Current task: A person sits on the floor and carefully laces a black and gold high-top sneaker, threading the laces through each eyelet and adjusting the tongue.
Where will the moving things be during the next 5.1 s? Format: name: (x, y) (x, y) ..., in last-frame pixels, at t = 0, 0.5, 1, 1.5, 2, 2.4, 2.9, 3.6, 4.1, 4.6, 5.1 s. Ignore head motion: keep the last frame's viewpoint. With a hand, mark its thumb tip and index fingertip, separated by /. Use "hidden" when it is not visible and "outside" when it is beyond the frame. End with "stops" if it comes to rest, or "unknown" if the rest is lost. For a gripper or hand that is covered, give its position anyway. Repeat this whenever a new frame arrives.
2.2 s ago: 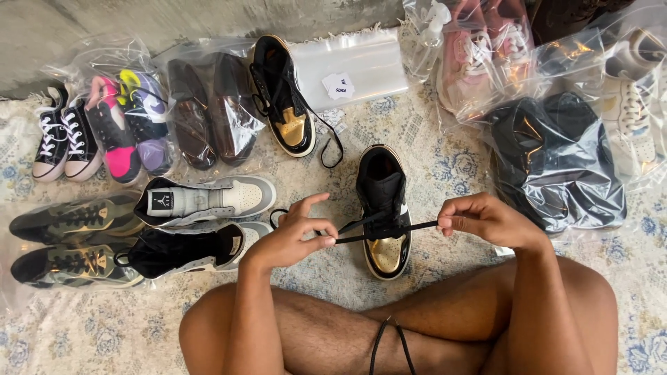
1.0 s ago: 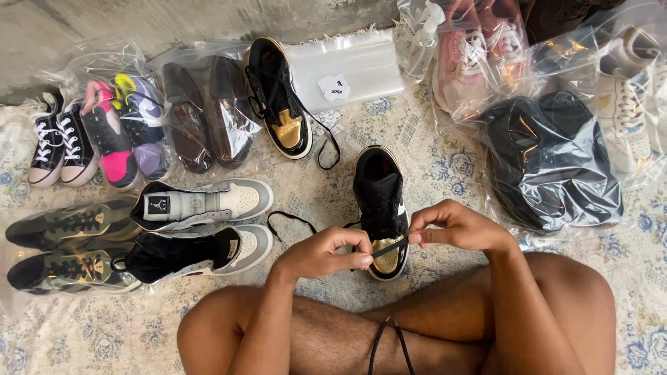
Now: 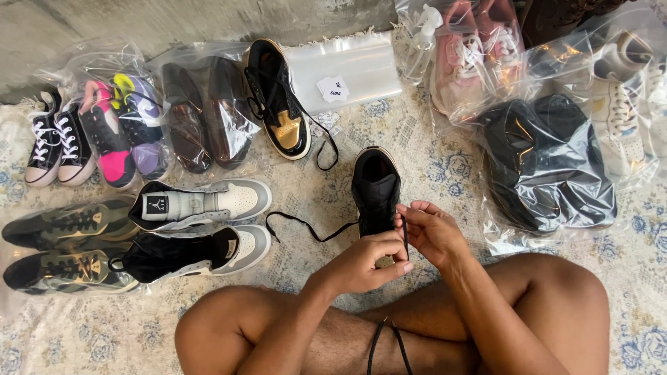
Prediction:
black shoelace: (404, 237) (408, 231) (413, 238) (409, 235) (404, 236) (407, 234) (406, 234) (396, 222) (374, 214) (388, 214) (395, 209)
left hand: (407, 266)/(397, 273) (411, 263)/(404, 267) (389, 222)/(388, 221) (386, 211)/(387, 209) (386, 212)/(388, 209) (384, 211)/(388, 207) (388, 210)/(389, 208) (382, 211)/(378, 212) (342, 216)/(345, 215) (343, 207)/(344, 207) (341, 211)/(338, 210)
right hand: (404, 205)/(409, 205) (407, 216)/(403, 200) (412, 204)/(414, 198) (408, 206)/(411, 201) (403, 211)/(405, 203) (403, 207)/(406, 203) (403, 208)/(406, 204) (395, 205)/(401, 203) (393, 209)/(398, 206) (424, 248)/(434, 252) (447, 209)/(449, 202)

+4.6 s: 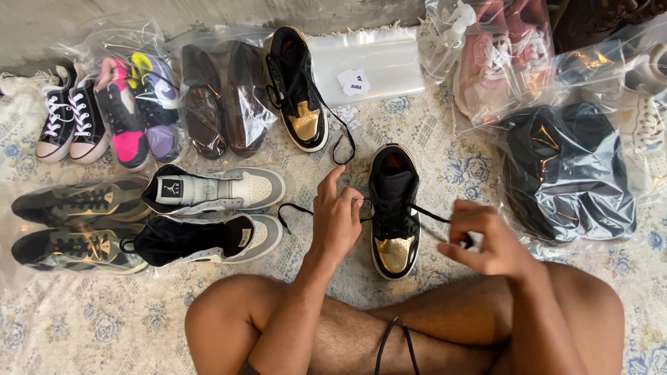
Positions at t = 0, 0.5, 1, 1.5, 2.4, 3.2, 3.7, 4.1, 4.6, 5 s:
left hand: (358, 202)/(359, 202) (355, 206)/(353, 205) (349, 205)/(347, 206) (341, 208)/(341, 208) (387, 202)/(379, 199) (368, 199)/(364, 202) (363, 193)/(357, 191) (374, 198)/(369, 204) (340, 194)/(344, 195) (338, 192)/(335, 189)
right hand: (441, 248)/(451, 253) (465, 210)/(468, 203) (469, 206)/(475, 206) (459, 222)/(460, 216) (448, 220)/(446, 220) (445, 219)/(442, 219) (432, 218)/(429, 218) stops

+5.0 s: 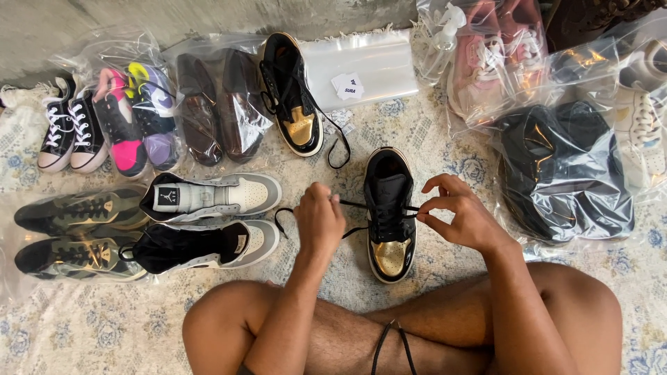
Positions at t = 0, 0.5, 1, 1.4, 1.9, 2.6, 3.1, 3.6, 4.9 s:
black shoelace: (388, 211) (401, 213) (401, 213) (398, 214) (389, 215) (381, 206) (381, 211) (379, 205) (374, 218)
left hand: (334, 194)/(331, 192) (389, 208)/(395, 204) (393, 210)/(395, 209) (385, 206)/(385, 208) (365, 205)/(369, 208) (347, 198)/(353, 197) (374, 204)/(368, 206) (364, 196)/(367, 202) (362, 207)/(363, 216)
right hand: (423, 219)/(422, 218) (424, 223)/(421, 222) (425, 224)/(421, 223) (422, 222)/(421, 220) (413, 214)/(413, 207) (422, 211)/(415, 203) (416, 199)/(403, 194) (419, 202)/(404, 198) (411, 201)/(414, 178)

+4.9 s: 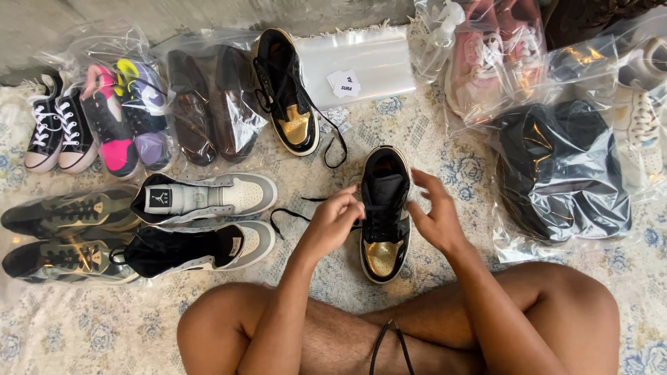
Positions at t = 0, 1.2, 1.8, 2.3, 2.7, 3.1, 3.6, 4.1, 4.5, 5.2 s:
black shoelace: (373, 218) (386, 232) (383, 244) (384, 259) (368, 253) (388, 258) (416, 230) (389, 218) (385, 225) (377, 223)
left hand: (361, 207)/(362, 216) (371, 215)/(369, 212) (387, 288)/(382, 282) (384, 299)/(383, 301) (357, 210)/(351, 200) (371, 248)/(394, 232) (395, 279)/(386, 248) (383, 275)/(391, 260) (371, 245)/(377, 240) (384, 209)/(381, 207)
right hand: (411, 200)/(413, 176) (403, 248)/(401, 272) (388, 269)/(386, 285) (377, 235)/(391, 246) (366, 250)/(378, 265) (393, 273)/(407, 297) (452, 188)/(431, 205) (397, 216)/(386, 204) (397, 236)/(379, 221) (380, 216)/(383, 220)

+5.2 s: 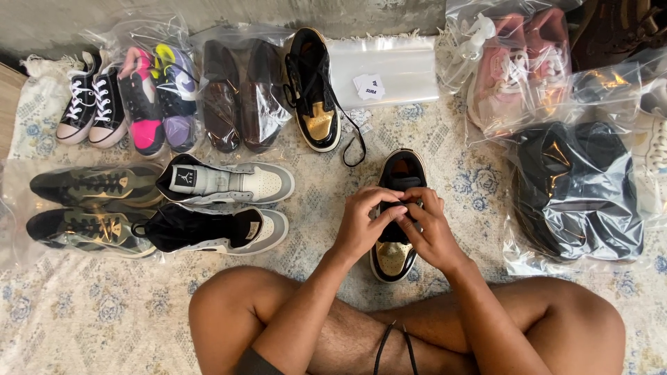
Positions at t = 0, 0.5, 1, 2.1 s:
left hand: (402, 206)/(399, 203) (387, 197)/(387, 193) (391, 200)/(392, 185) (381, 189)/(391, 169)
right hand: (397, 213)/(399, 217) (390, 217)/(398, 188) (400, 207)/(396, 200) (412, 207)/(428, 173)

